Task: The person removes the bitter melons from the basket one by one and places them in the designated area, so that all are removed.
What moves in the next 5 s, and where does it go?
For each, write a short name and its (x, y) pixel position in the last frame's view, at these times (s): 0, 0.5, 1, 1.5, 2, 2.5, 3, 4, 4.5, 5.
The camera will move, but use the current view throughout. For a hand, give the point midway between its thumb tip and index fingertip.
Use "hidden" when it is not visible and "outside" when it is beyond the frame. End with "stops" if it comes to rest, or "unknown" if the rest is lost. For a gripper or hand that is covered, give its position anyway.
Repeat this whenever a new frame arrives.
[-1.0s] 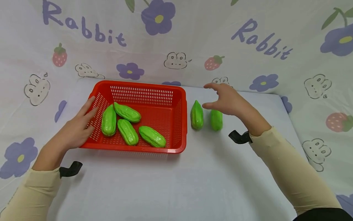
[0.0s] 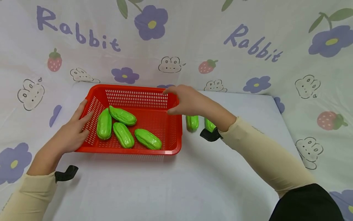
right hand: (169, 105) (160, 109) (155, 115) (153, 118) (151, 123) (150, 127) (147, 132) (147, 137) (149, 137) (149, 131)

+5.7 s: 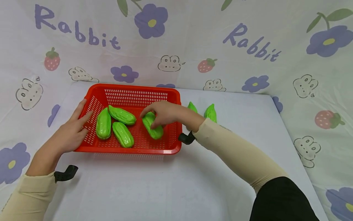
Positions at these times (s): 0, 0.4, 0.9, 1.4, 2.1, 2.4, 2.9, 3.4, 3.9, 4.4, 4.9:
green bitter melon: (153, 125) (155, 121) (157, 118) (160, 117) (164, 114) (166, 113) (172, 111) (174, 110) (179, 109) (184, 108) (193, 109)
right hand: (152, 122) (155, 119) (156, 115) (159, 114) (163, 111) (165, 109) (170, 108) (172, 107) (177, 106) (182, 105) (190, 104)

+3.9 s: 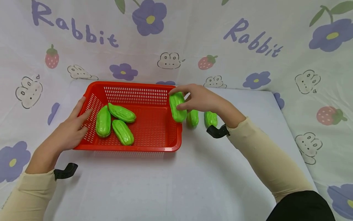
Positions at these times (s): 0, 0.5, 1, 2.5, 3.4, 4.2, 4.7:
green bitter melon: (178, 107) (184, 106) (192, 106) (212, 107) (220, 107) (226, 111) (229, 114)
right hand: (176, 103) (182, 102) (190, 101) (208, 102) (216, 103) (222, 106) (223, 109)

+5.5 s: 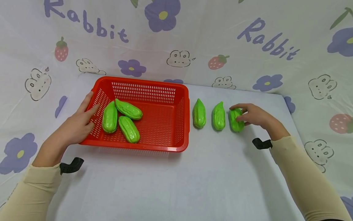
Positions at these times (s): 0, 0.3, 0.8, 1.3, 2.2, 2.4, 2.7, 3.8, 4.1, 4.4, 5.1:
right hand: (231, 114) (231, 114) (231, 113) (233, 108) (227, 100) (227, 99) (224, 94) (191, 90) (180, 90) (170, 91) (159, 100)

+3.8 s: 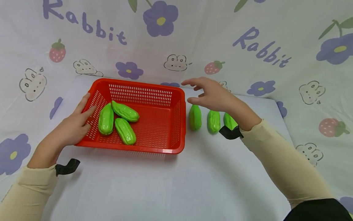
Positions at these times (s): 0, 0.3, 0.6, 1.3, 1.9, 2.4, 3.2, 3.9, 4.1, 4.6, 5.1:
right hand: (187, 94) (177, 94) (166, 95) (155, 103) (146, 111) (140, 118) (133, 126) (131, 130) (131, 130) (130, 132) (131, 134)

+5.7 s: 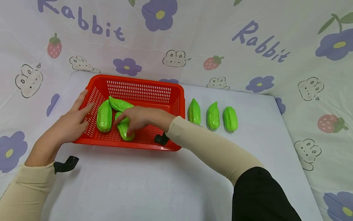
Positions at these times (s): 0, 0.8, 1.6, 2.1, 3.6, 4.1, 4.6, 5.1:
green bitter melon: (125, 126) (133, 116) (142, 109) (150, 106) (178, 103) (192, 110) (197, 115) (201, 121)
right hand: (129, 129) (135, 118) (144, 112) (151, 109) (176, 106) (190, 112) (197, 118) (200, 122)

